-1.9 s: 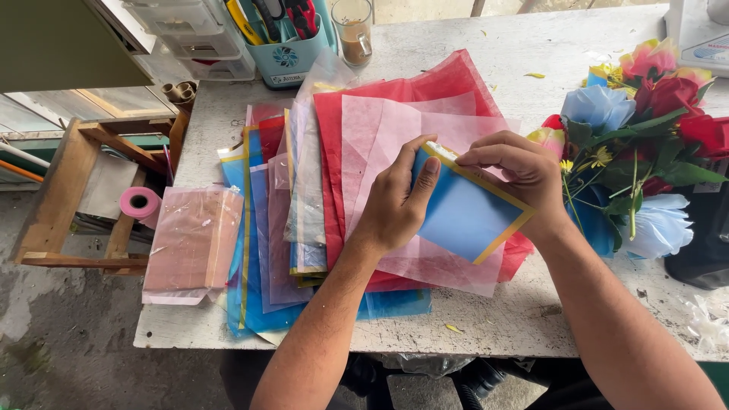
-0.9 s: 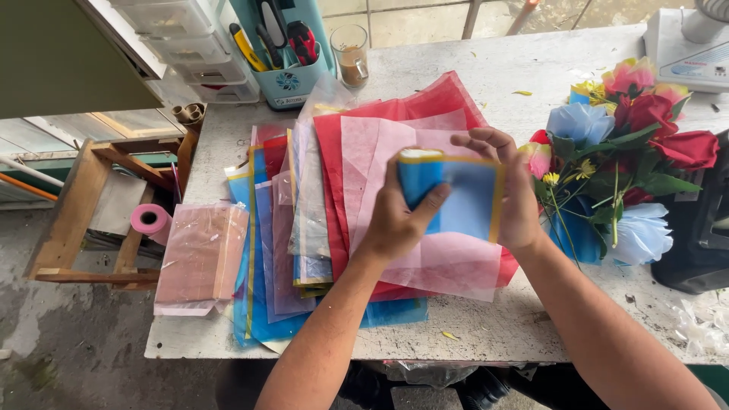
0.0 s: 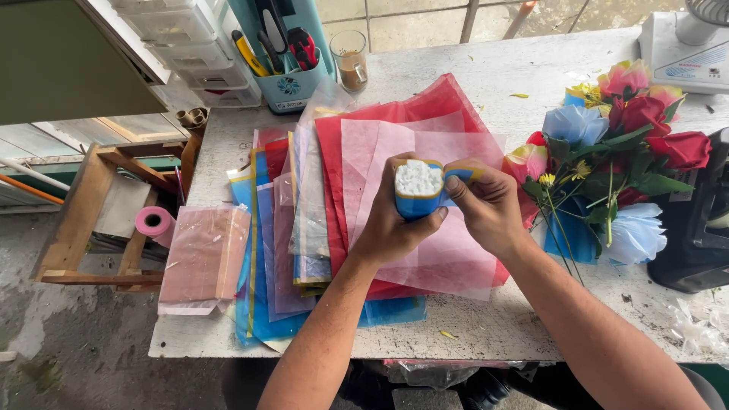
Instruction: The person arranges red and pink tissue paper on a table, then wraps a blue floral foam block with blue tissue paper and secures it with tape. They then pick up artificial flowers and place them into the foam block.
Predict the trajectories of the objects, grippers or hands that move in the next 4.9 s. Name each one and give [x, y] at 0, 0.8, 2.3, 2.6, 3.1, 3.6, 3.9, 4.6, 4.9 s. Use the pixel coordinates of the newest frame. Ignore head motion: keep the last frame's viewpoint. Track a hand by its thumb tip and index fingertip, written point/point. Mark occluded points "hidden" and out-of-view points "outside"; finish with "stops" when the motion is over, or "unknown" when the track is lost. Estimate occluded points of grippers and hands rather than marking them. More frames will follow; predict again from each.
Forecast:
blue wrapping paper with gold border: [429, 200] [435, 208] [441, 233] [441, 227] [458, 218] [452, 232] [469, 218] [475, 216] [475, 220]
left hand: [454, 213]/[433, 168] [452, 214]/[424, 171] [462, 250]/[462, 207] [463, 245]/[441, 188] [477, 256]/[474, 194] [471, 253]/[468, 212] [481, 258]/[484, 207] [485, 251]/[474, 204] [486, 257]/[486, 218]
right hand: [441, 176]/[441, 180] [468, 158]/[456, 171] [481, 146]/[474, 166] [480, 143]/[473, 163] [480, 149]/[471, 169] [486, 148]/[476, 164] stops

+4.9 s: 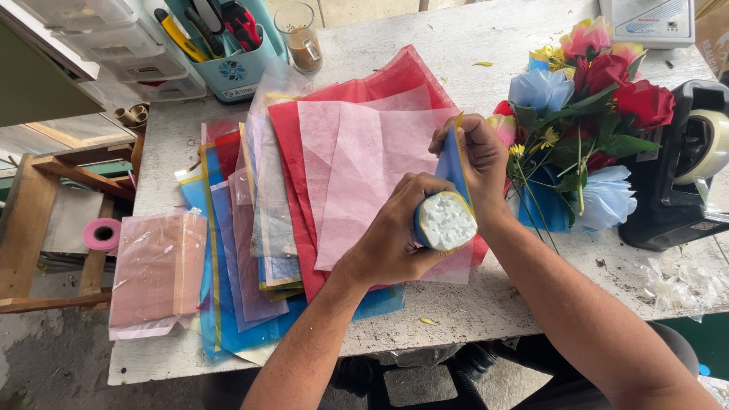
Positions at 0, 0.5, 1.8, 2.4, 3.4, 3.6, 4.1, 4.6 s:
blue wrapping paper with gold border: [447, 200] [447, 200] [436, 189] [425, 186] [404, 180] [408, 177] [405, 170] [400, 166]
left hand: [460, 238]/[456, 197] [457, 238]/[450, 175] [446, 224]/[428, 165] [432, 204]/[424, 147] [367, 162]/[380, 139] [380, 167]/[386, 143] [395, 170]/[394, 134] [378, 164]/[382, 133]
right hand: [454, 123]/[441, 141] [456, 124]/[442, 142] [442, 140]/[444, 146] [427, 151]/[433, 150] [431, 150]/[417, 150] [440, 149]/[427, 146] [438, 149]/[430, 147] [422, 151]/[428, 142]

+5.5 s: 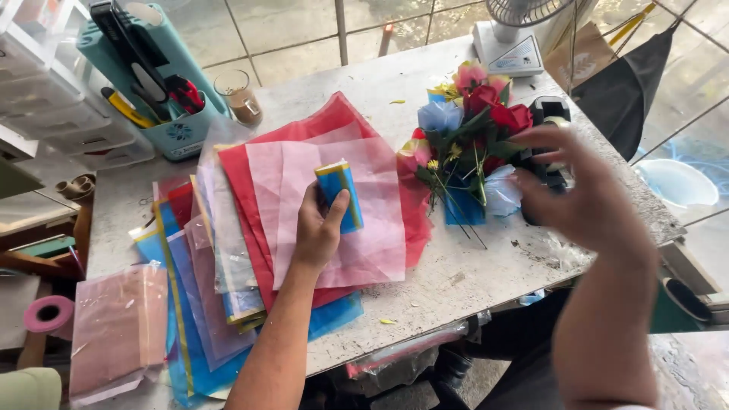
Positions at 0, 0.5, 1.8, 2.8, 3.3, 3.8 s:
blue wrapping paper with gold border: [339, 198] [344, 203] [350, 204] [349, 203] [361, 208] [367, 212]
left hand: [343, 193]/[339, 183] [346, 199]/[315, 169] [359, 201]/[322, 166] [362, 205]/[310, 158] [375, 216]/[328, 155] [377, 221]/[339, 160]
right hand: [512, 188]/[514, 141] [601, 155]/[597, 154] [434, 229]/[419, 230] [370, 208]/[361, 184] [379, 215]/[377, 197] [384, 219]/[385, 199]

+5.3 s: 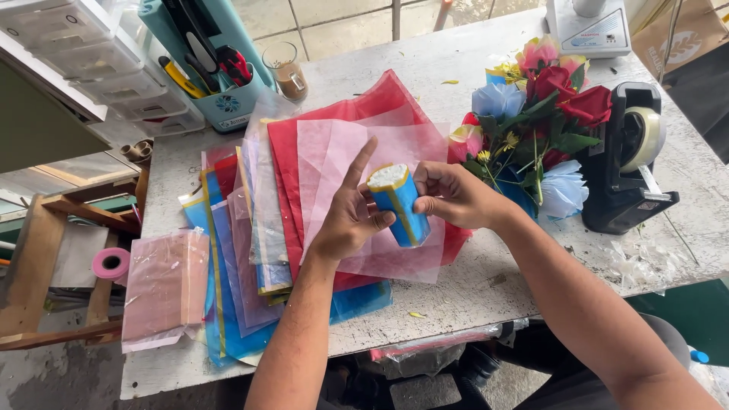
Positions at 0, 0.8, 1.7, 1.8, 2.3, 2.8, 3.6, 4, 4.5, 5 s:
blue wrapping paper with gold border: [400, 210] [401, 190] [414, 184] [413, 185] [398, 203] [403, 206] [401, 197] [404, 184] [405, 191] [409, 192]
left hand: [400, 221]/[369, 145] [408, 214]/[392, 167] [407, 200]/[410, 180] [402, 194]/[408, 176] [387, 173]/[395, 178] [396, 175]/[401, 180] [355, 165]/[374, 166] [383, 184]/[383, 173] [389, 204]/[387, 178] [394, 201]/[393, 188]
right hand: [409, 210]/[418, 203] [404, 198]/[397, 158] [394, 200]/[405, 167] [394, 203]/[403, 166] [375, 222]/[382, 171] [386, 230]/[384, 181] [381, 220]/[390, 182] [382, 199]/[399, 162] [387, 204]/[402, 165] [388, 205]/[404, 167]

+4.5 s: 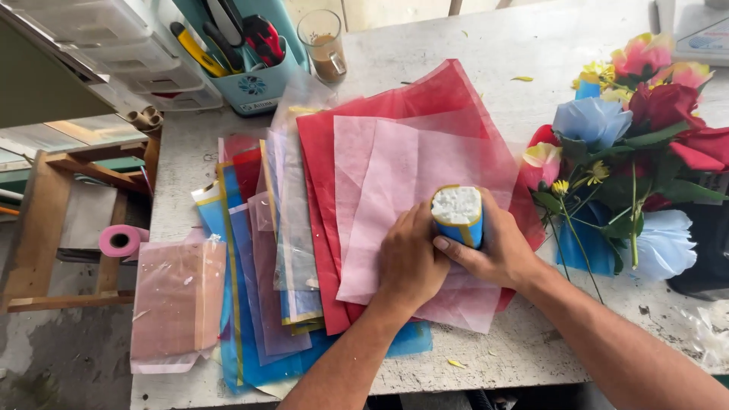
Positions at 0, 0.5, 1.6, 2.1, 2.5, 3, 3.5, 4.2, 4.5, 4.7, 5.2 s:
blue wrapping paper with gold border: [459, 225] [466, 230] [450, 241] [427, 308] [403, 330] [392, 321] [428, 300] [421, 303] [423, 302] [420, 318] [421, 321]
left hand: [436, 236]/[438, 205] [446, 240]/[447, 223] [411, 214]/[416, 206] [390, 206]/[391, 199] [316, 166]/[343, 158] [242, 219]/[282, 198] [450, 369]/[402, 294] [425, 346]/[407, 303] [426, 342]/[406, 298] [424, 345]/[402, 296] [448, 363]/[404, 296]
right hand: [437, 240]/[458, 192] [439, 243]/[461, 196] [421, 259]/[447, 208] [386, 321]/[430, 279] [377, 351]/[410, 303] [367, 347]/[395, 297] [421, 299]/[419, 275] [398, 313]/[408, 284] [403, 318]/[415, 289] [400, 364]/[416, 320] [438, 409]/[441, 329]

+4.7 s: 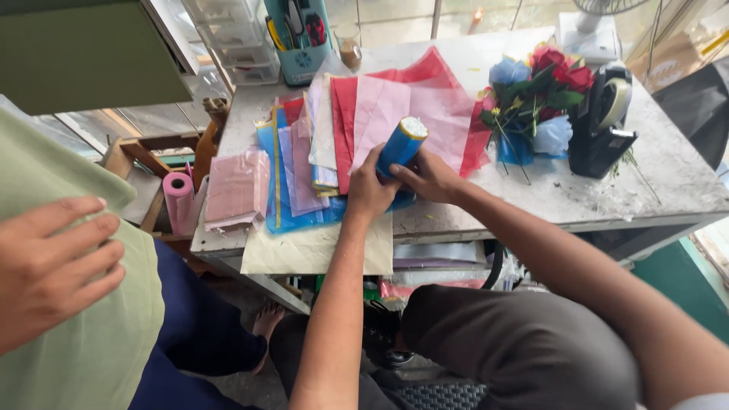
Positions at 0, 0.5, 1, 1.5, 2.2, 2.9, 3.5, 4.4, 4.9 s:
blue wrapping paper with gold border: [400, 149] [400, 150] [407, 154] [412, 160] [410, 147] [414, 116] [423, 124] [413, 143] [391, 142]
left hand: [403, 172]/[389, 143] [416, 168]/[390, 144] [419, 176]/[399, 145] [423, 179]/[410, 158] [412, 169]/[401, 149] [400, 161]/[390, 149] [374, 147]/[349, 129] [355, 146]/[341, 128] [398, 155]/[381, 120]
right hand: [387, 167]/[398, 160] [409, 186]/[414, 167] [406, 182]/[407, 170] [400, 178]/[402, 174] [393, 159]/[399, 150] [408, 134]/[409, 105] [415, 141]/[423, 107] [410, 156]/[411, 131] [401, 153]/[402, 147]

